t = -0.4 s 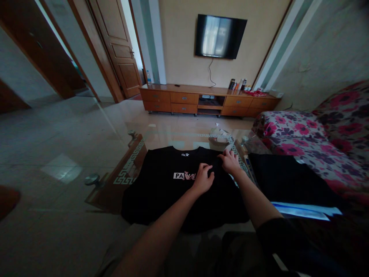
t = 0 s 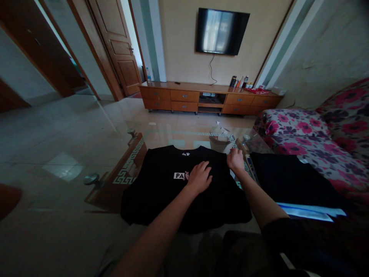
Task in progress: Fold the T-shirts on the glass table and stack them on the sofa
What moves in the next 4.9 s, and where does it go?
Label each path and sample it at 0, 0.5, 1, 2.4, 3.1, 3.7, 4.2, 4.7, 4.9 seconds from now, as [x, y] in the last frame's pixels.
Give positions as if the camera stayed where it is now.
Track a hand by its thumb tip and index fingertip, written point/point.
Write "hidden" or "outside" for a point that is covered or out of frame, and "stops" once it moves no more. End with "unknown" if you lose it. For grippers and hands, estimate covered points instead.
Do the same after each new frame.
black T-shirt with white and pink chest logo: [185, 189] [186, 189] [186, 188] [188, 192] [187, 183] [187, 177] [189, 177] [188, 180] [189, 183]
left hand: [211, 177]/[213, 169] [213, 182]/[212, 167] [211, 180]/[211, 166] [154, 185]/[152, 174] [158, 171]/[156, 162] [154, 170]/[151, 160] [157, 180]/[153, 167] [145, 179]/[142, 170] [136, 188]/[129, 196]
right hand: [229, 155]/[231, 151] [217, 160]/[223, 153] [219, 167]/[222, 159] [217, 186]/[220, 171] [218, 169]/[222, 160] [215, 170]/[222, 162] [215, 180]/[221, 169] [226, 181]/[229, 171] [237, 190]/[238, 196]

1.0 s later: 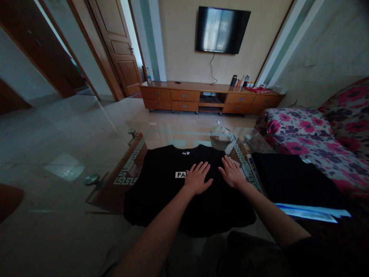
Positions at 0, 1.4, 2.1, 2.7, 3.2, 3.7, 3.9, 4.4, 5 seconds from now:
black T-shirt with white and pink chest logo: [187, 189] [189, 192] [188, 184] [188, 177] [190, 177] [189, 180] [190, 183] [191, 183] [190, 180]
left hand: [213, 180]/[212, 166] [155, 185]/[153, 174] [158, 172]/[157, 162] [154, 171]/[151, 160] [158, 180]/[154, 167] [146, 180]/[143, 170] [137, 188]/[130, 197] [135, 197]/[132, 200] unknown
right hand: [220, 168]/[223, 159] [218, 187]/[221, 172] [219, 170]/[223, 161] [216, 170]/[223, 162] [216, 180]/[223, 169] [227, 181]/[230, 172] [239, 191]/[239, 197] [245, 201]/[250, 201] [246, 200]/[250, 197]

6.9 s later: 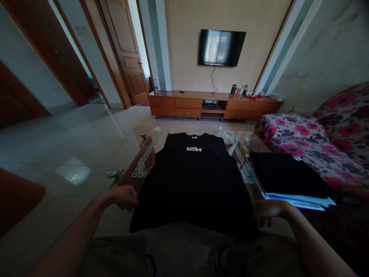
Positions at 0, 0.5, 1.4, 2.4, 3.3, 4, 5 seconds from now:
black T-shirt with white and pink chest logo: [195, 179] [194, 174] [195, 165] [195, 174] [195, 177] [194, 174] [194, 172]
left hand: [138, 205]/[132, 207] [146, 171]/[147, 175] [145, 168]/[145, 167] [109, 191]/[111, 187] [151, 167]/[150, 168] [149, 161]/[149, 161] [153, 169]/[155, 161]
right hand: [254, 222]/[256, 220] [246, 180]/[245, 177] [258, 172]/[259, 173] [283, 195]/[281, 194] [242, 170]/[244, 169] [243, 165]/[242, 163] [237, 173]/[234, 163]

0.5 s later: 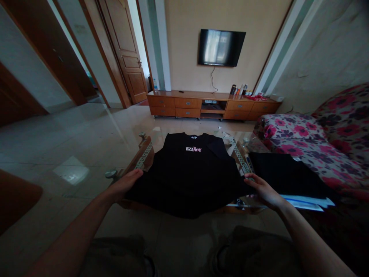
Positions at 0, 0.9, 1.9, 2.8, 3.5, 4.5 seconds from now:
black T-shirt with white and pink chest logo: [193, 174] [194, 165] [194, 174] [194, 178] [194, 174] [193, 172]
left hand: [145, 172]/[146, 176] [144, 169]/[144, 167] [107, 191]/[109, 188] [150, 167]/[149, 168] [148, 161]/[148, 161] [152, 169]/[154, 161]
right hand: [245, 180]/[245, 177] [257, 172]/[258, 173] [282, 196]/[280, 194] [242, 170]/[243, 169] [242, 165]/[242, 163] [236, 173]/[233, 163]

